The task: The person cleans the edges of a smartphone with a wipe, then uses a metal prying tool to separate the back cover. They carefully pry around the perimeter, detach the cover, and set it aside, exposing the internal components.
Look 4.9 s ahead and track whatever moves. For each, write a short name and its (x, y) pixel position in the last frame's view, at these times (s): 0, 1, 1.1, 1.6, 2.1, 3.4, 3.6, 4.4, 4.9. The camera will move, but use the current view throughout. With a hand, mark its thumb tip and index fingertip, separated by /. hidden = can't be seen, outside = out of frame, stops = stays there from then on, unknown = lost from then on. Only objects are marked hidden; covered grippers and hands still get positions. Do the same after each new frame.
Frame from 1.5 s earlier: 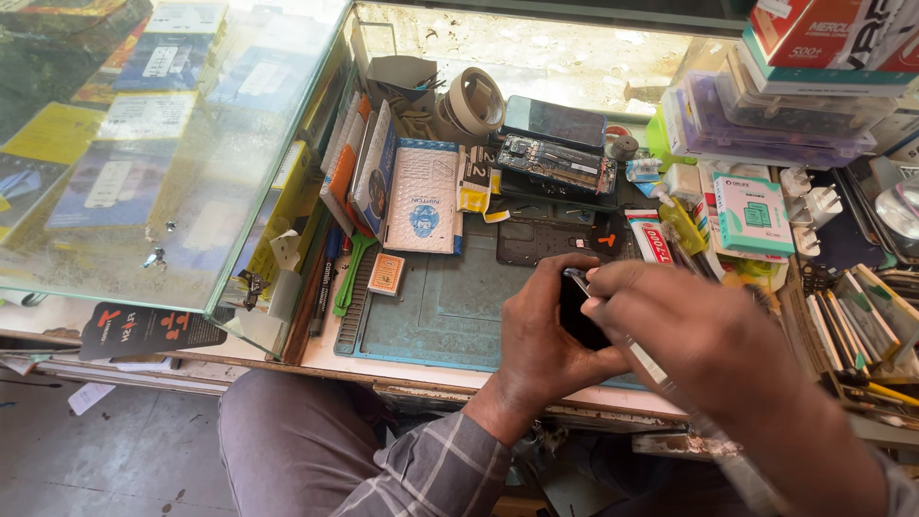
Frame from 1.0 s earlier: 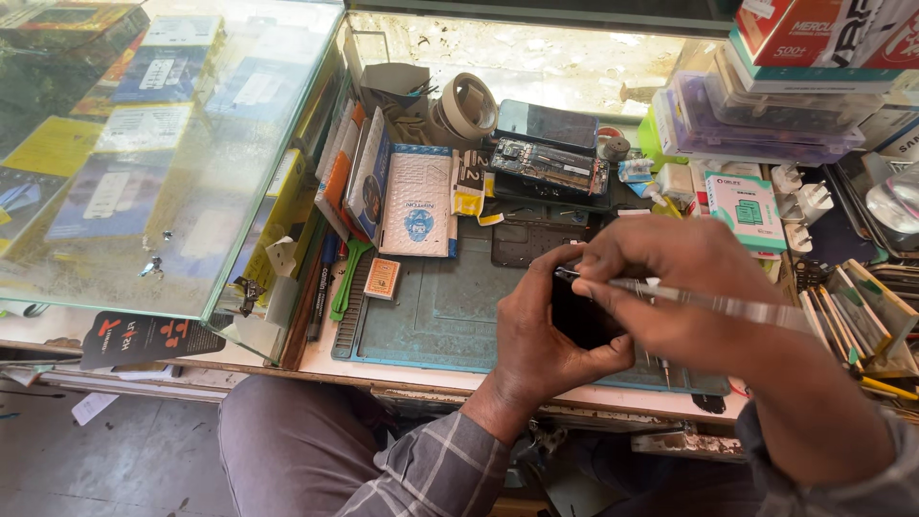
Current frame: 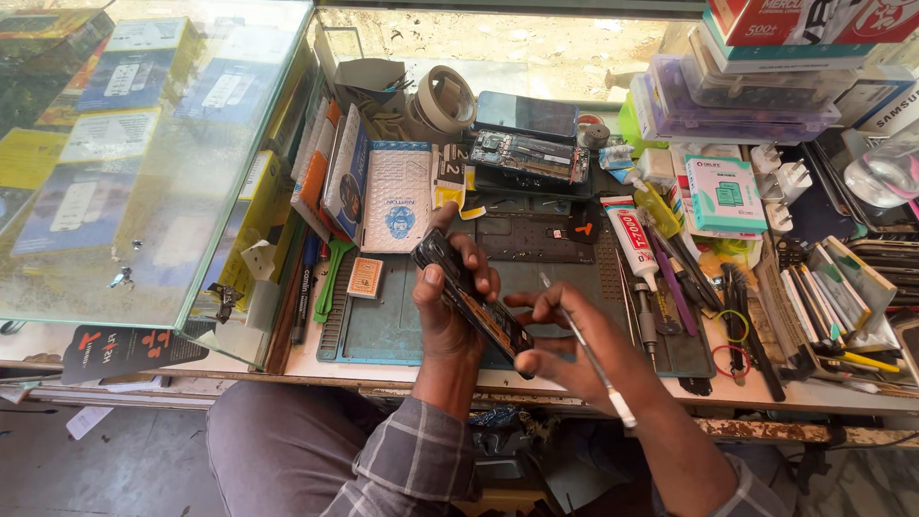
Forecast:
black smartphone with exposed battery: (472, 299) (508, 311) stops
thin metal prying tool: (587, 349) (597, 333) (597, 335) (592, 336) (593, 352) (550, 367) (542, 369) (577, 370) (588, 353)
black phone back frame with camera lens: (472, 299) (503, 309) stops
left hand: (435, 266)/(454, 205) (459, 344)/(454, 268) (460, 348)/(457, 274) (461, 343)/(462, 271) (462, 346)/(467, 275) (469, 345)/(464, 271) (469, 345)/(464, 272) (468, 348)/(464, 273) (463, 351)/(469, 268)
right hand: (522, 357)/(538, 322) (547, 362)/(566, 310) (547, 362)/(566, 311) (544, 356)/(545, 303) (544, 357)/(542, 313) (513, 349)/(522, 322) (510, 345)/(521, 318) (535, 358)/(539, 327) (544, 355)/(560, 326)

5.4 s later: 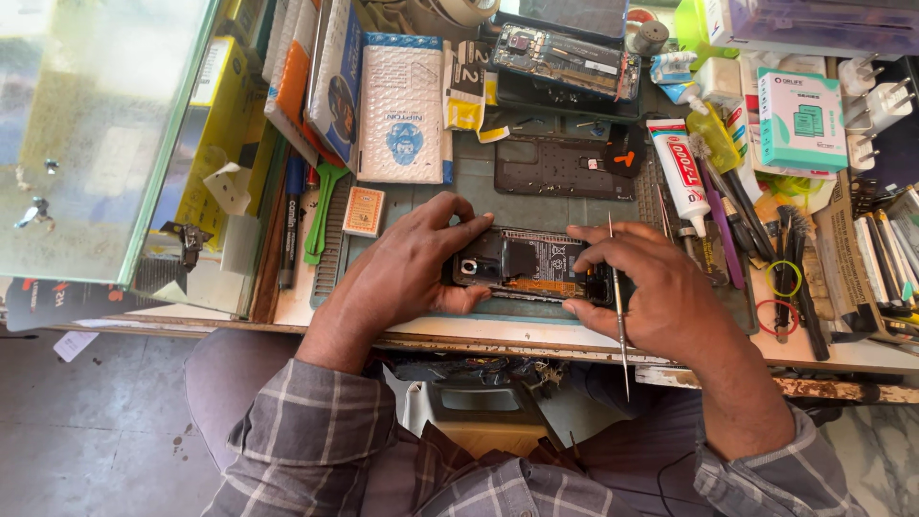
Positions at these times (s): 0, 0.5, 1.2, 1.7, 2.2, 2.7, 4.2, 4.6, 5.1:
thin metal prying tool: (619, 306) (574, 386) (537, 383) (532, 384) (530, 382) (657, 365) (665, 267) (672, 272) (685, 240)
left hand: (496, 305)/(487, 213) (491, 312)/(482, 216) (487, 310)/(481, 220) (490, 311)/(483, 219) (488, 313)/(480, 219) (491, 312)/(480, 217) (511, 300)/(498, 227) stops
right hand: (568, 309)/(584, 268) (542, 350)/(547, 324) (500, 338)/(503, 327) (496, 335)/(502, 331) (499, 339)/(500, 332) (607, 316)/(614, 302) (602, 304)/(612, 242) (610, 298)/(611, 229) (609, 240)/(606, 225)

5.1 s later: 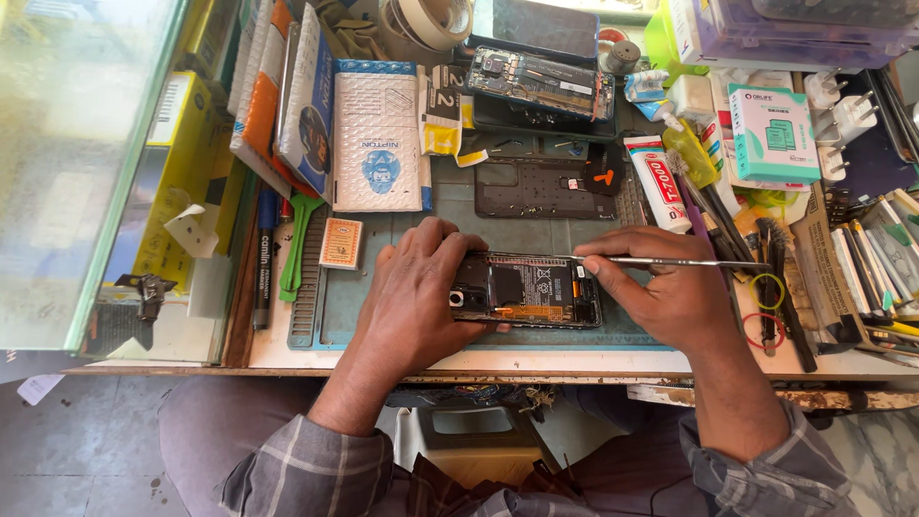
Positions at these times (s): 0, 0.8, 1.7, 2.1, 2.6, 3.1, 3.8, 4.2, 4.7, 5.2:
thin metal prying tool: (663, 261) (642, 325) (593, 327) (591, 327) (602, 354) (618, 335) (617, 332) (628, 358) (646, 334) (666, 309)
right hand: (589, 264)/(586, 248) (572, 298)/(573, 281) (545, 300)/(541, 282) (545, 301)/(539, 284) (562, 306)/(540, 284) (570, 305)/(549, 282) (576, 306)/(560, 287) (585, 305)/(569, 289) (586, 303)/(566, 283) (603, 296)/(600, 279)

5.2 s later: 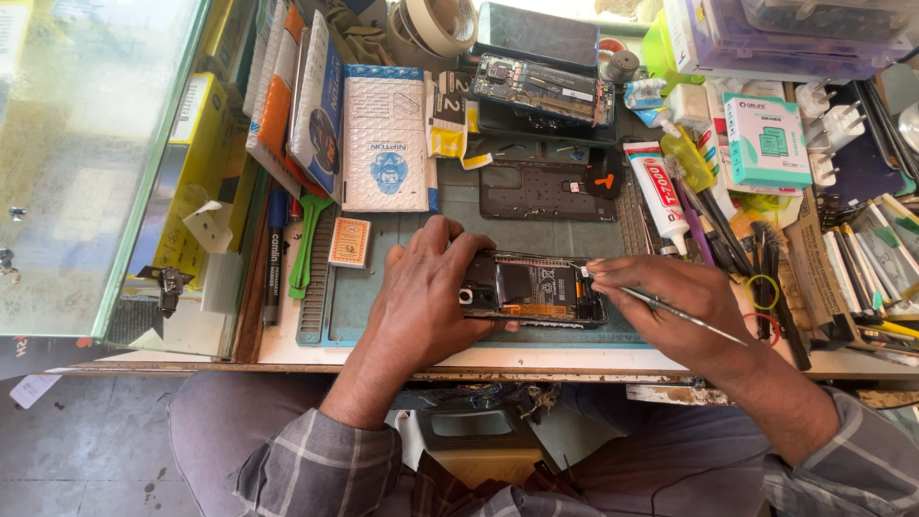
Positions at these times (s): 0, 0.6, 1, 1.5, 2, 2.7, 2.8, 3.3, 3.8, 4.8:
thin metal prying tool: (666, 307) (664, 316) (647, 325) (659, 353) (661, 283) (662, 276) (668, 277) (639, 310) (665, 260) (657, 297)
right hand: (605, 296)/(602, 279) (611, 299)/(604, 280) (602, 299)/(592, 282) (609, 307)/(602, 295) (592, 271)/(603, 271) (594, 271)/(602, 266) (597, 275)/(603, 266) (580, 288)/(588, 279) (596, 263)/(604, 261) (586, 335)/(607, 226)

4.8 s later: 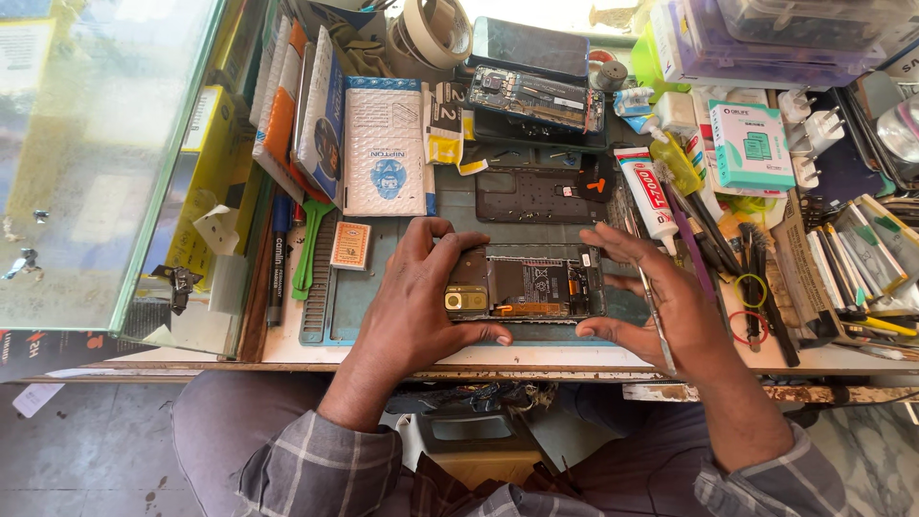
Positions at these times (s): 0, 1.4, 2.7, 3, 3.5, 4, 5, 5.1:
thin metal prying tool: (649, 294) (671, 221) (681, 257) (645, 280) (652, 281) (641, 288) (650, 271) (649, 271)
black phone back frame with camera lens: (521, 281) (552, 190) (545, 196) stops
left hand: (510, 345)/(479, 237) (497, 302)/(447, 187) (452, 261)/(461, 214) (459, 265)/(466, 217) (474, 276)/(471, 223) (456, 262)/(469, 224) (450, 262)/(462, 217) (452, 265)/(463, 217)
right hand: (582, 333)/(600, 227) (603, 236)/(619, 160) (648, 263)/(660, 286) (614, 283)/(643, 242) (623, 284)/(661, 233) (617, 285)/(649, 239) (633, 277)/(657, 238) (632, 275)/(663, 225)

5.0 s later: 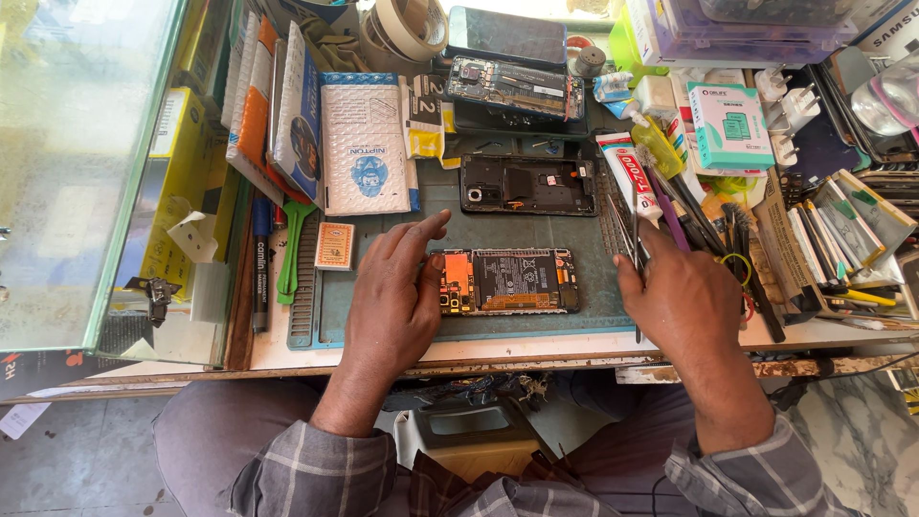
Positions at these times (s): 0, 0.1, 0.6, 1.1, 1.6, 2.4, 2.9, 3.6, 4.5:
black smartphone with exposed battery: (507, 281) (507, 281) (507, 281) (507, 281) (507, 281) (506, 282) (504, 274) (485, 264) (482, 272)
left hand: (435, 259)/(443, 213) (436, 261)/(445, 212) (443, 262)/(445, 215) (444, 264)/(446, 217) (474, 282)/(450, 220) (472, 331)/(453, 215) (487, 334)/(436, 196) (497, 299)/(496, 320) (500, 308)/(497, 302)
right hand: (620, 263)/(642, 222) (618, 261)/(647, 209) (615, 263)/(623, 218) (612, 264)/(614, 220) (609, 258)/(603, 223) (534, 324)/(517, 252) (537, 316)/(514, 239) (501, 321)/(505, 262) (477, 289)/(483, 275)

